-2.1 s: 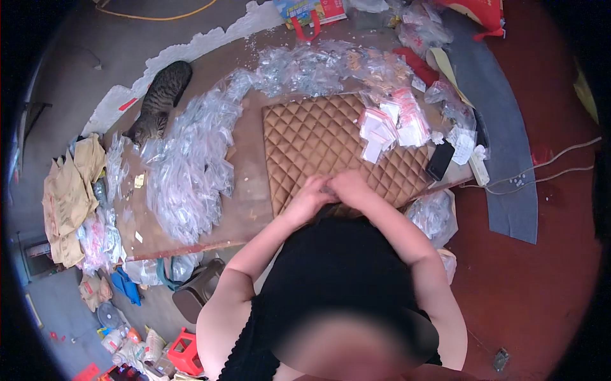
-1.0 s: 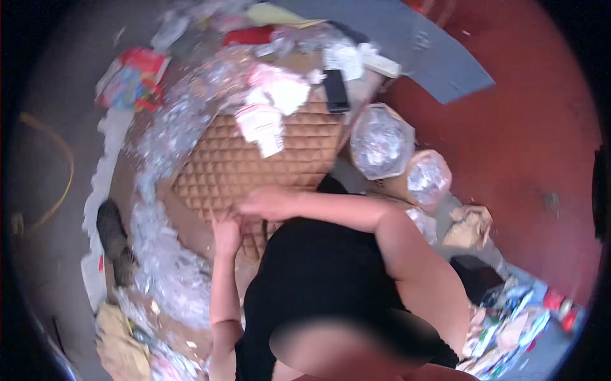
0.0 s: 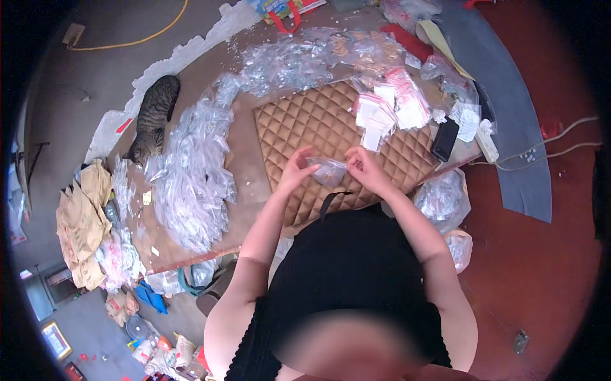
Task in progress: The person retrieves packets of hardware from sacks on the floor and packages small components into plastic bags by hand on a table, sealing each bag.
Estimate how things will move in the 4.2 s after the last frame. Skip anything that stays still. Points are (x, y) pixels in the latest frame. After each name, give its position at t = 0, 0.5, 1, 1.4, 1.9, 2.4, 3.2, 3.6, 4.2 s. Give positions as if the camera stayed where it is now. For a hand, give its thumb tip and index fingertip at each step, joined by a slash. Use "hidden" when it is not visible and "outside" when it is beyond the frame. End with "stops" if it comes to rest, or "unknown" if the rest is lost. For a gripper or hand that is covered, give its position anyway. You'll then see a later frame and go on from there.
clear zip bag of hardware: (328, 172) (324, 183) stops
small packet of screws: hidden hidden hidden (279, 69) (292, 104) (287, 131) (296, 146) (297, 141) (276, 153)
small packets with white label: hidden hidden hidden hidden hidden hidden (347, 133) (385, 153) (374, 160)
left hand: (315, 160)/(316, 153) (315, 163)/(316, 162) (291, 94)/(288, 84) (273, 85)/(274, 85) (278, 101)/(282, 101) (273, 126)/(280, 121) (291, 149)/(293, 144) (296, 138)/(295, 132) (275, 157)/(274, 155)
right hand: (347, 168)/(348, 158) (338, 167)/(335, 167) (353, 81)/(349, 75) (342, 44)/(341, 40) (352, 62)/(350, 58) (369, 73)/(368, 72) (345, 130)/(342, 127) (387, 150)/(386, 142) (383, 165)/(374, 151)

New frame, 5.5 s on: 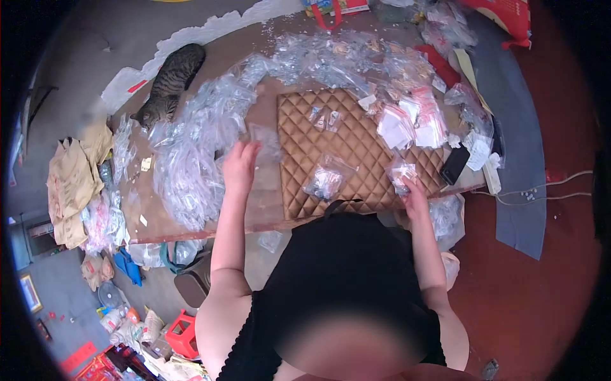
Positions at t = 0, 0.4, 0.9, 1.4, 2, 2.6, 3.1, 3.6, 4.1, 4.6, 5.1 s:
clear zip bag: (264, 142) (348, 168) (351, 169) (348, 162) (350, 164) (355, 164) (334, 164) (326, 175) stops
small packets of metal parts: (326, 119) (326, 119) (326, 119) (326, 119) (326, 119) (326, 119) (326, 119) (324, 113) (316, 118) (308, 123) (329, 147)
small packets with white label: hidden hidden hidden hidden hidden hidden hidden hidden (389, 101) (397, 167) (403, 157)
left hand: (253, 151)/(255, 143) (341, 171)/(343, 166) (346, 182)/(354, 177) (337, 177)/(344, 170) (342, 171)/(344, 163) (350, 160)/(348, 156) (315, 172)/(317, 165) (323, 119)/(324, 109) (326, 80)/(327, 77) (310, 125)/(308, 118) (336, 154)/(333, 136)
right hand: (404, 178)/(404, 172) (404, 167)/(402, 160) (366, 179)/(357, 163) (364, 174)/(362, 169) (368, 167)/(367, 163) (375, 167)/(379, 163) (367, 185)/(365, 177) (375, 120)/(376, 107) (393, 96)/(392, 90) (401, 171)/(401, 153) (408, 161)/(409, 155)

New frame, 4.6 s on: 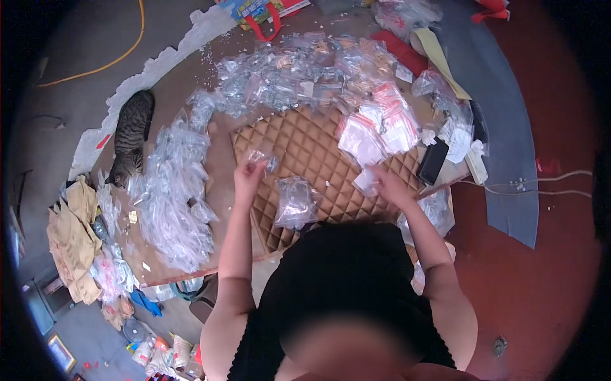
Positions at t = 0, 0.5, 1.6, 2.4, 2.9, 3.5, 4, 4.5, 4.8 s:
clear zip bag: hidden hidden hidden (292, 175) (306, 172) (321, 189) (328, 182) (329, 185) (340, 185)
small packets of metal parts: (263, 160) (285, 194) hidden hidden hidden hidden hidden hidden hidden
small packets with white label: (367, 181) (369, 175) (362, 194) (329, 197) (399, 177) hidden hidden hidden hidden
left hand: (265, 164)/(261, 157) (292, 199)/(286, 181) (196, 222)/(193, 209) (281, 206)/(286, 198) (300, 205)/(301, 201) (322, 219)/(330, 215) (311, 211)/(317, 206) (314, 201)/(315, 193) (335, 199)/(333, 190)
right hand: (373, 185)/(370, 165) (375, 178)/(377, 171) (370, 200)/(369, 190) (335, 198)/(330, 183) (399, 177)/(400, 170) (331, 211)/(324, 200) (346, 208)/(342, 202) (342, 202)/(340, 200) (345, 197)/(346, 193)

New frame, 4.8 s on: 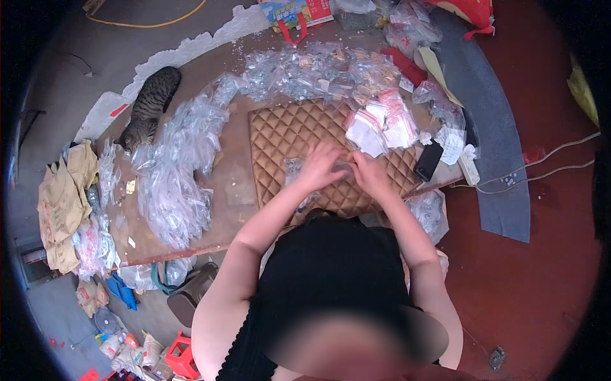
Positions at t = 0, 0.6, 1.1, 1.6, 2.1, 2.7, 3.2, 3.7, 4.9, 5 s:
clear zip bag: (344, 170) (334, 165) (300, 190) stops
clear zip bag: hidden hidden hidden hidden hidden hidden hidden hidden (257, 134) (309, 149)
small packets with white label: hidden hidden hidden hidden (286, 119) (303, 146) (327, 144) (304, 145) (280, 158) (280, 158)
small packets with white label: hidden hidden hidden hidden hidden hidden hidden (385, 153) (372, 167) (364, 161)
left hand: (343, 167)/(341, 157) (320, 153)/(319, 149) (283, 167)/(282, 163) (294, 96)/(293, 92) (284, 103)/(281, 100) (302, 136)/(304, 131) (324, 134)/(327, 127) (304, 147)/(295, 128) (240, 149)/(248, 137) (293, 166)/(305, 157)
right hand: (352, 165)/(354, 160) (355, 161)/(359, 157) (371, 174)/(369, 162) (372, 158)/(369, 152) (333, 92)/(329, 87) (343, 90)/(343, 89) (346, 122)/(343, 120) (378, 158)/(381, 151) (378, 172)/(377, 159) (372, 161)/(372, 147)

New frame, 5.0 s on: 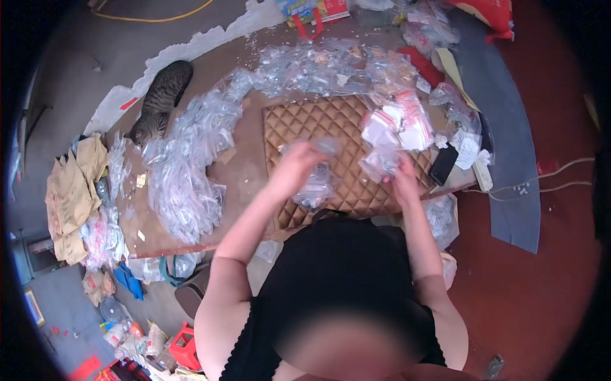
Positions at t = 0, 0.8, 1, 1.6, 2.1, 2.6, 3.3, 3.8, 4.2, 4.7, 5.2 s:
clear zip bag: (325, 149) (352, 168) (346, 167) (357, 173) (343, 165) (340, 179) stops
small packet of screws: hidden hidden hidden hidden hidden hidden (311, 89) (294, 102) (305, 126) (331, 152) (332, 159)
small packet of wooden dowels: hidden hidden hidden hidden hidden hidden hidden (332, 49) (383, 149) (384, 169) (397, 178)
left hand: (309, 168)/(321, 159) (342, 184)/(354, 182) (330, 172)/(338, 168) (356, 175)/(357, 166) (334, 153)/(334, 148) (312, 172)/(316, 164) (307, 91)/(308, 86) (283, 102)/(283, 103) (298, 118)/(300, 116) (328, 147)/(332, 144) (329, 157)/(334, 155)
right hand: (388, 165)/(389, 150) (364, 183)/(362, 179) (368, 175)/(369, 172) (364, 171)/(368, 166) (367, 170)/(371, 166) (370, 170)/(369, 168) (357, 70)/(359, 66) (337, 54)/(337, 47) (389, 150)/(390, 144) (393, 163)/(389, 148) (403, 176)/(410, 165)

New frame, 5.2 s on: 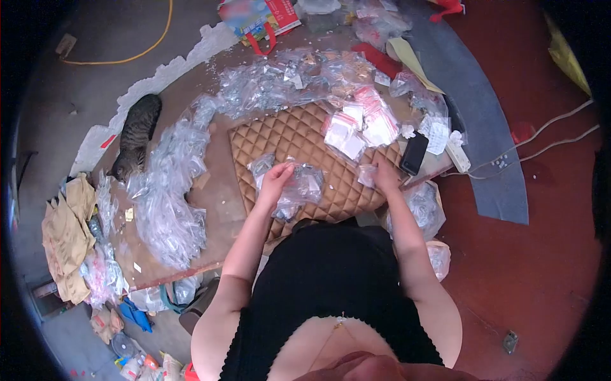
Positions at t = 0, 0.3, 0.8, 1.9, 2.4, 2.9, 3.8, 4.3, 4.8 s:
clear zip bag: hidden hidden (189, 169) (300, 170) (292, 168) (285, 165) (301, 167) (289, 162) (274, 166)
small packet of wooden dowels: (368, 175) (331, 175) (333, 172) hidden hidden hidden hidden hidden hidden
left hand: (290, 168)/(295, 165) (287, 168)/(295, 164) (191, 177)/(183, 169) (299, 183)/(306, 177) (289, 180)/(296, 173) (277, 176)/(279, 166) (301, 170)/(297, 164) (270, 162)/(269, 158) (259, 173)/(255, 163)
right hand: (373, 173)/(378, 160) (338, 173)/(339, 165) (335, 173)/(334, 165) (308, 169)/(305, 159) (311, 178)/(302, 165) (305, 166)/(301, 163) (307, 164)/(307, 158) (309, 159)/(311, 153) (322, 164)/(320, 160)

